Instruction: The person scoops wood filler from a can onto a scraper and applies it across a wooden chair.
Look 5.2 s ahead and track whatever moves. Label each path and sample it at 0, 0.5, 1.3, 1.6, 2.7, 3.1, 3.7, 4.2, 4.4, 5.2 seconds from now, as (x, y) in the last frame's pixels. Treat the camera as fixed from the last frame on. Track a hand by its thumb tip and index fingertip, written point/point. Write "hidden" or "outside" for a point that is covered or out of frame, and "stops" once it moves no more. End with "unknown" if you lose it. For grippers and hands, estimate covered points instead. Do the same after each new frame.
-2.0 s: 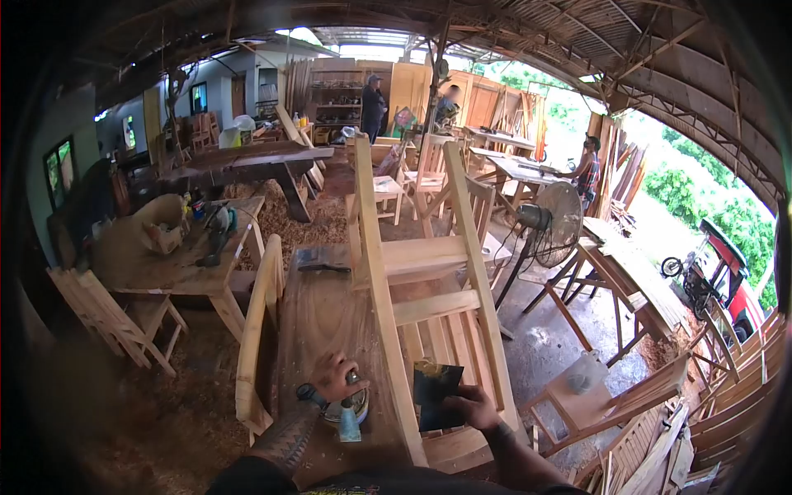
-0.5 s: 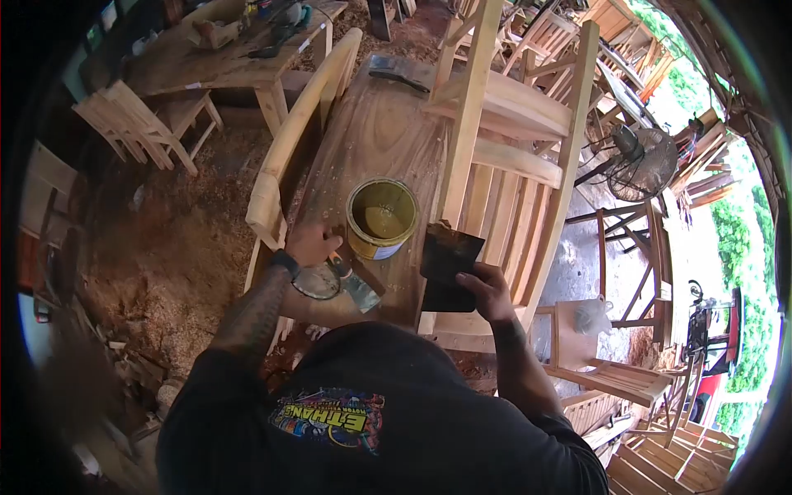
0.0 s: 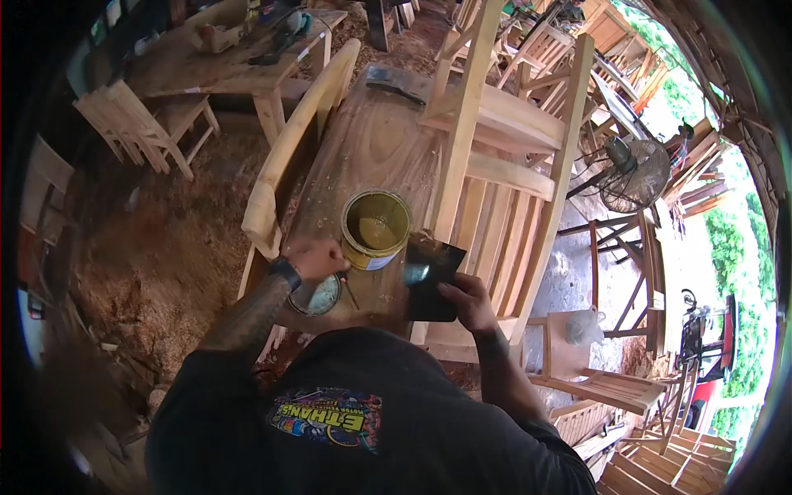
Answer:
filler-smeared metal scraper blade: (434, 264) (382, 238) (365, 240) (380, 256) (382, 231) (369, 220) (313, 318) (307, 336) (300, 342) hidden
dark metal scraper blade: (432, 301) (399, 275) (370, 233) (386, 215) (398, 223) (376, 234) (397, 323) (394, 318) (393, 316) (388, 308)
putty knife with black and orange handle: (348, 287) (348, 287) (348, 287) (348, 287) (348, 287) (348, 287) (348, 287) (329, 256) (333, 250) (372, 216)
left hand: (345, 262)/(338, 257) (371, 245)/(371, 242) (376, 254)/(381, 246) (373, 263)/(378, 252) (371, 231)/(377, 224) (361, 227)/(366, 226) (308, 314)/(308, 309) (299, 326)/(300, 323) (292, 337)/(291, 334) (365, 287)/(362, 275)
right hand: (439, 287)/(434, 287) (408, 267)/(409, 261) (384, 251)/(377, 233) (395, 216)/(387, 206) (402, 214)/(391, 226) (398, 246)/(393, 236) (404, 324)/(401, 301) (342, 283)/(335, 272) (330, 267)/(325, 248) (377, 222)/(368, 214)

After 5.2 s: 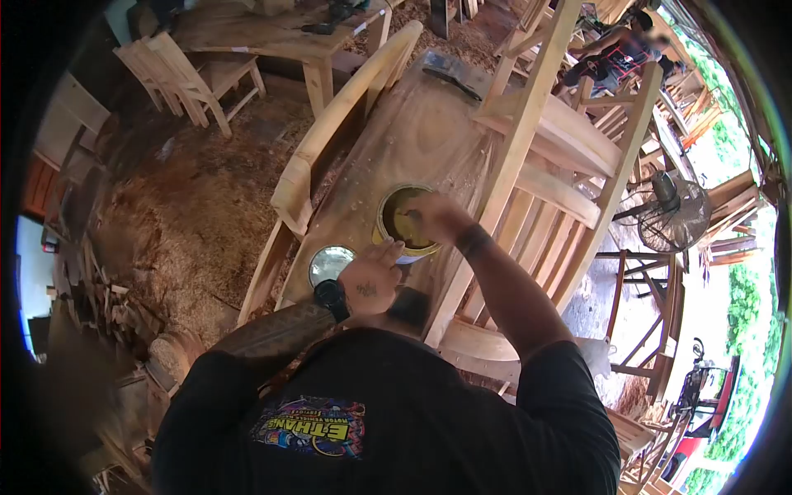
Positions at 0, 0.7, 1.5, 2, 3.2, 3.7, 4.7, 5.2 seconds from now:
filler-smeared metal scraper blade: hidden hidden (389, 214) (392, 232) (312, 283) (301, 289) (359, 246) (364, 262)
putty knife with black and orange handle: (412, 217) (415, 218) (472, 240) (453, 253) (338, 281) (376, 292) stops
round metal can lid: (332, 269) (332, 269) (332, 269) (332, 269) (332, 269) (347, 270) (435, 235) (435, 235)
left hand: (391, 285)/(389, 272) (385, 286)/(382, 279) (370, 205)/(389, 198) (371, 223)/(395, 211) (293, 276)/(303, 273) (286, 275)/(307, 264) (346, 230)/(355, 228) (351, 245)/(363, 246)
right hand: (414, 219)/(407, 208) (433, 219)/(433, 202) (490, 266)/(506, 259) (466, 275)/(467, 253) (347, 285)/(358, 266) (372, 275)/(383, 260) (402, 316)/(407, 310) (386, 332)/(401, 306)

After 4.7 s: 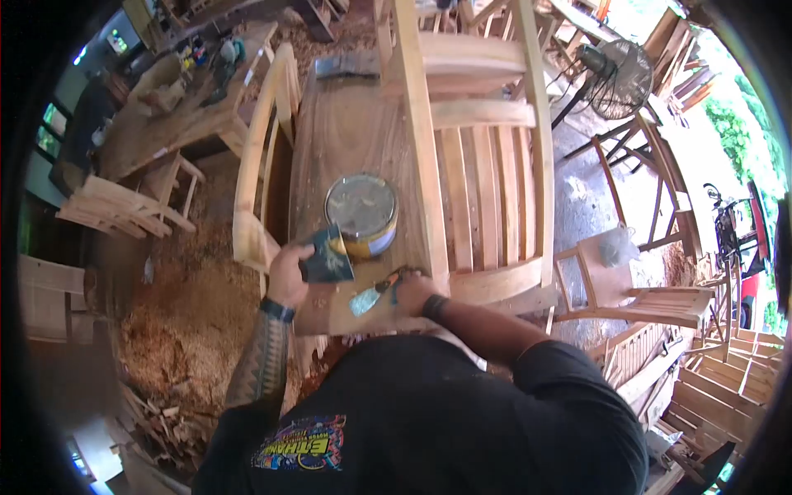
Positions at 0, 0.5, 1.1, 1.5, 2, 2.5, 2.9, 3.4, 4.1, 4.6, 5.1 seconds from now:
filler-smeared metal scraper blade: (325, 256) (332, 267) (348, 267) (364, 276) (418, 259) (409, 233) (368, 178) stops
dark metal scraper blade: (398, 292) (398, 292) (404, 310) (481, 253) (470, 276) (449, 240) (466, 208) (501, 137) (494, 135) (483, 124) (481, 124)
left hand: (306, 249)/(314, 243) (313, 258)/(324, 253) (330, 254)/(341, 250) (349, 257)/(386, 240) (402, 240)/(418, 237) (402, 220)/(410, 217) (359, 171)/(365, 175) (358, 177)/(362, 170) stops
right hand: (403, 299)/(407, 290) (399, 320)/(401, 291) (410, 319)/(404, 303) (462, 255)/(456, 229) (476, 249)/(451, 243) (468, 250)/(445, 234) (488, 212)/(477, 203) (512, 144)/(499, 138) (495, 157)/(482, 137) (501, 140)/(482, 125) (498, 140)/(482, 127)

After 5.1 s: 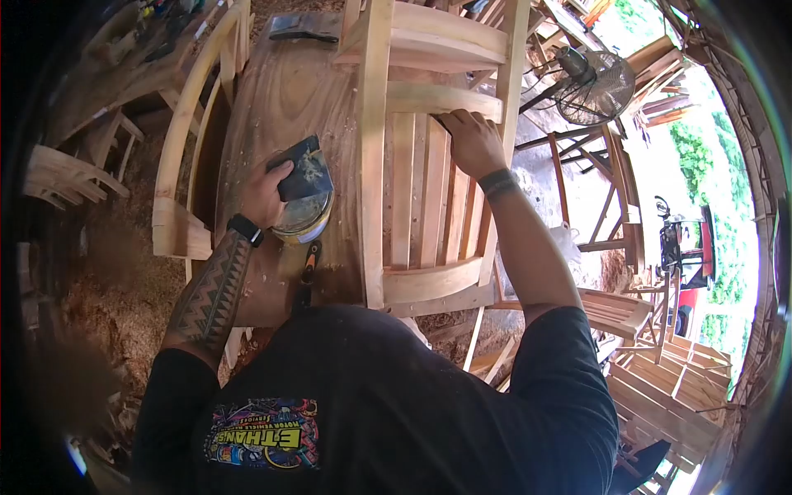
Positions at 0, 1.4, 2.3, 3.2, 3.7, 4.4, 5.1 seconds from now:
filler-smeared metal scraper blade: (301, 170) (297, 167) (298, 168) (402, 194) (395, 172) (294, 165) (297, 165)
dark metal scraper blade: (445, 120) (446, 123) (457, 221) (439, 212) (447, 206) (479, 132) (476, 127)
left hand: (286, 161)/(298, 156) (293, 184)/(289, 159) (288, 187)/(289, 160) (394, 184)/(412, 180) (389, 162)/(389, 162) (284, 161)/(279, 162) (286, 160)/(284, 160)
right hand: (458, 135)/(443, 118) (458, 137)/(442, 123) (457, 213)/(455, 209) (444, 229)/(439, 201) (466, 221)/(450, 202) (482, 145)/(470, 127) (487, 138)/(471, 120)

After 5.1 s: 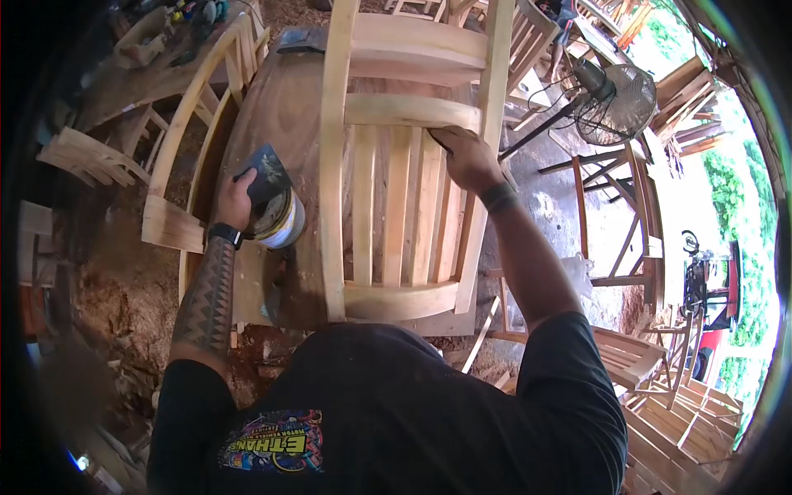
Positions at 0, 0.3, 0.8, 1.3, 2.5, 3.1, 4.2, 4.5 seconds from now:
filler-smeared metal scraper blade: (262, 174) (264, 174) (264, 175) (267, 175) (267, 172) (265, 172) (370, 266) (368, 265)
dark metal scraper blade: (441, 137) (437, 159) (454, 179) (427, 208) (428, 264) (427, 261) (395, 249) (403, 281)
left hand: (250, 170)/(254, 169) (250, 168)/(255, 169) (252, 173)/(253, 172) (254, 174)/(254, 175) (253, 176)/(255, 166) (253, 176)/(253, 170) (376, 263)/(391, 249) (362, 263)/(379, 252)
right hand: (453, 149)/(434, 129) (453, 164)/(433, 149) (464, 191)/(445, 176) (441, 221)/(422, 200) (436, 270)/(420, 258) (436, 268)/(419, 254) (404, 275)/(406, 238) (400, 294)/(400, 267)

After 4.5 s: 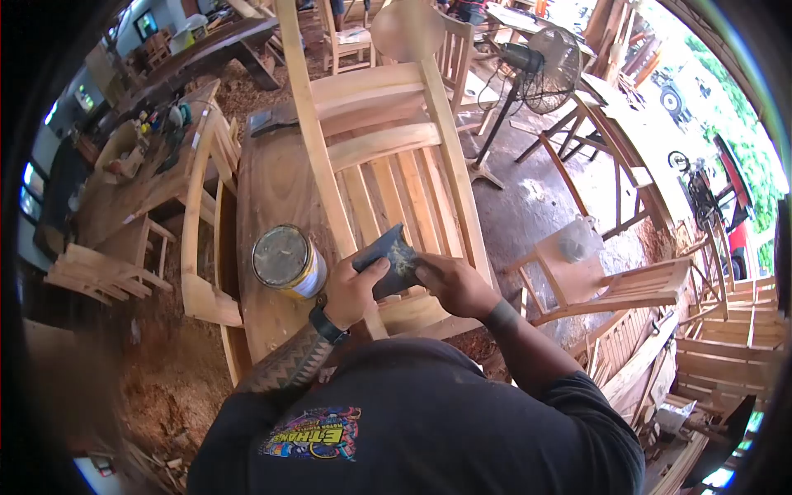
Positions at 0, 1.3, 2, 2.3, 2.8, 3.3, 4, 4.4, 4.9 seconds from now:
filler-smeared metal scraper blade: (389, 262) hidden (421, 159) (429, 194) (400, 198) (344, 202) stops
dark metal scraper blade: (420, 264) (517, 255) (500, 250) (503, 246) (467, 156) (425, 157) (449, 237) (445, 196) (444, 227)
left hand: (383, 261)/(394, 251) (438, 152)/(435, 145) (441, 173)/(439, 156) (446, 209)/(442, 189) (406, 199)/(398, 191) (335, 197)/(337, 197) stops
right hand: (420, 272)/(414, 255) (525, 253)/(515, 256) (507, 249)/(497, 251) (510, 244)/(499, 246) (482, 160)/(472, 155) (443, 157)/(428, 150) (466, 240)/(451, 224) (459, 198)/(444, 195) (461, 228)/(445, 215)

